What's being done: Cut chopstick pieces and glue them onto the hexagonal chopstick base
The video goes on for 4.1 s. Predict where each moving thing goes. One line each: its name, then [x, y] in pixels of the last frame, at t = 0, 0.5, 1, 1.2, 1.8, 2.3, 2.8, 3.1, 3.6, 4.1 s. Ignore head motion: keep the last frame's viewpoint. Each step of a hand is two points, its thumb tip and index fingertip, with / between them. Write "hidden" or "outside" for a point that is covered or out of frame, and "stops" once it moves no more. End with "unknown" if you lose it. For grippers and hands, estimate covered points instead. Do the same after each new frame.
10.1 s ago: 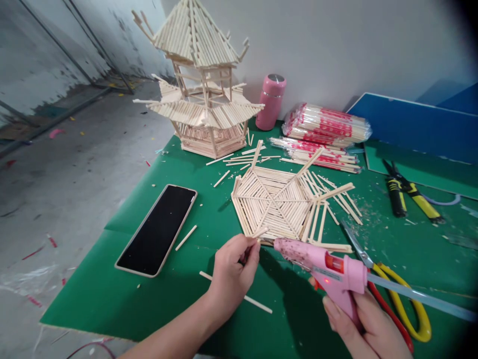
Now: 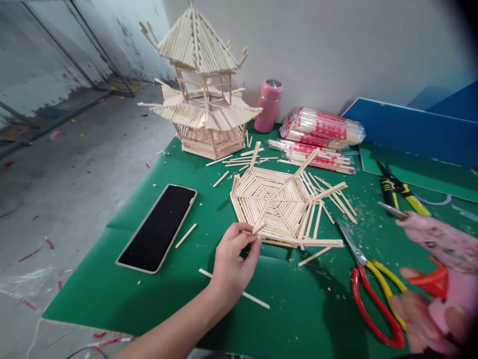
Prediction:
left hand: [258, 240]/[263, 245] [258, 238]/[262, 244] [258, 239]/[264, 242] [258, 240]/[264, 243] [259, 240]/[263, 244] [260, 241]/[261, 244] [255, 238]/[254, 224] [260, 239]/[261, 233] stops

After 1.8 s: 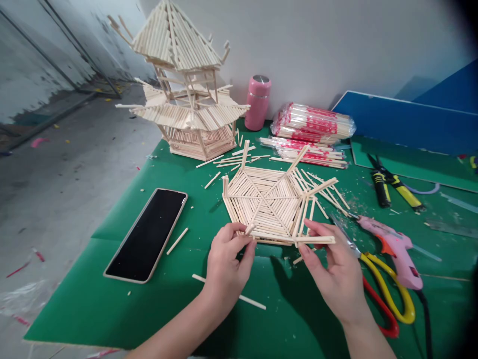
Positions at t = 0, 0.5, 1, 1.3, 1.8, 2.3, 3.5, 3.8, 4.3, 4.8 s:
short chopstick piece: [300, 259] [300, 259] hidden hidden hidden hidden [311, 252] [308, 258] stops
left hand: [252, 242]/[257, 245] [254, 242]/[255, 245] [249, 240]/[247, 225] [254, 240]/[255, 234] [253, 239]/[253, 238] [254, 238]/[254, 237] [255, 239]/[253, 239] [255, 240]/[254, 238] [255, 240]/[254, 240] [254, 239]/[251, 243]
right hand: [303, 246]/[306, 223] [304, 249]/[311, 222] [302, 248]/[309, 223] [302, 246]/[306, 221] [302, 248]/[307, 223] [303, 251]/[309, 225] [320, 257]/[313, 246] [316, 258]/[309, 257] [314, 260]/[315, 266] [315, 260]/[314, 266]

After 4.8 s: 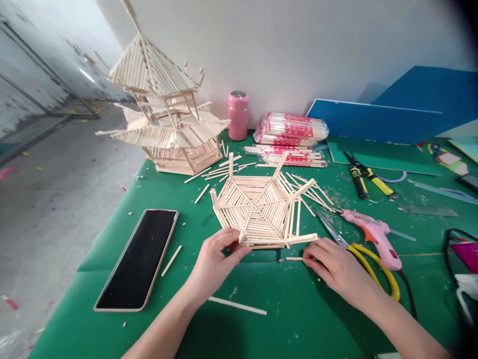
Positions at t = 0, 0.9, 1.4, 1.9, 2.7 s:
short chopstick piece: [302, 259] [302, 264] [287, 282] [278, 278] [276, 267]
right hand: [308, 258]/[308, 264] [309, 266]/[310, 274] [295, 288]/[294, 300] [289, 281]/[281, 286] [284, 271]/[281, 275]

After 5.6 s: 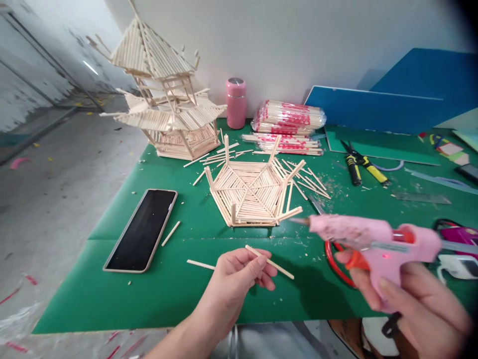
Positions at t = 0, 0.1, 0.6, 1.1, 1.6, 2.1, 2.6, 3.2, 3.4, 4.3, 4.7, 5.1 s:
pink hot glue gun: hidden [344, 249] [314, 250] [313, 250] [313, 250] [313, 250] [313, 249] [310, 249] [311, 248] [321, 237] [324, 239] [324, 249]
short chopstick piece: [270, 262] [270, 262] [268, 264] [268, 265] [268, 265] [268, 265] [268, 266] [267, 264] [267, 265] [264, 263] [255, 256] [230, 245]
left hand: [271, 256]/[274, 260] [272, 256]/[275, 262] [269, 255]/[274, 268] [268, 257]/[274, 274] [267, 256]/[273, 272] [267, 257]/[273, 273] [267, 257]/[273, 273] [267, 257]/[273, 272] [267, 256]/[273, 272] [262, 254]/[269, 262] [253, 249]/[260, 254] [226, 240]/[233, 240]

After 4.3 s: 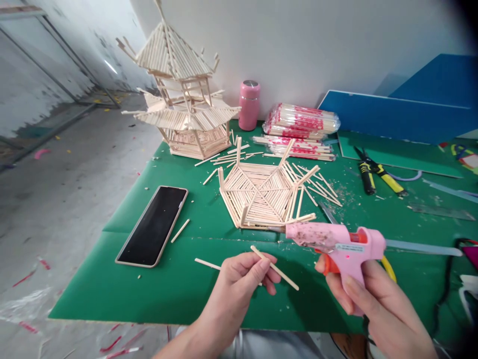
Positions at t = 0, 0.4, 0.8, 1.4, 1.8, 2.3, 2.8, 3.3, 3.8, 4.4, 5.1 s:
pink hot glue gun: [341, 246] [344, 248] [343, 260] [336, 265] [336, 265] [337, 264] [336, 265] [324, 250] [297, 251] stops
short chopstick piece: [275, 267] [266, 259] [240, 246] stops
left hand: [273, 259]/[279, 267] [264, 252]/[271, 259] [237, 241]/[244, 242] [236, 241]/[242, 242] [236, 241]/[243, 242] [236, 241]/[242, 242] [235, 241]/[241, 240] [237, 241]/[243, 243] [236, 242]/[240, 242] [236, 242]/[239, 248] [235, 242]/[239, 253]
right hand: [344, 276]/[325, 266] [348, 276]/[329, 265] [349, 287]/[332, 271] [342, 293]/[327, 281] [343, 296]/[328, 284] [344, 295]/[331, 288] [343, 295]/[327, 289] [325, 277]/[313, 267] [301, 279]/[294, 264] [296, 279]/[292, 259] [297, 278]/[293, 258]

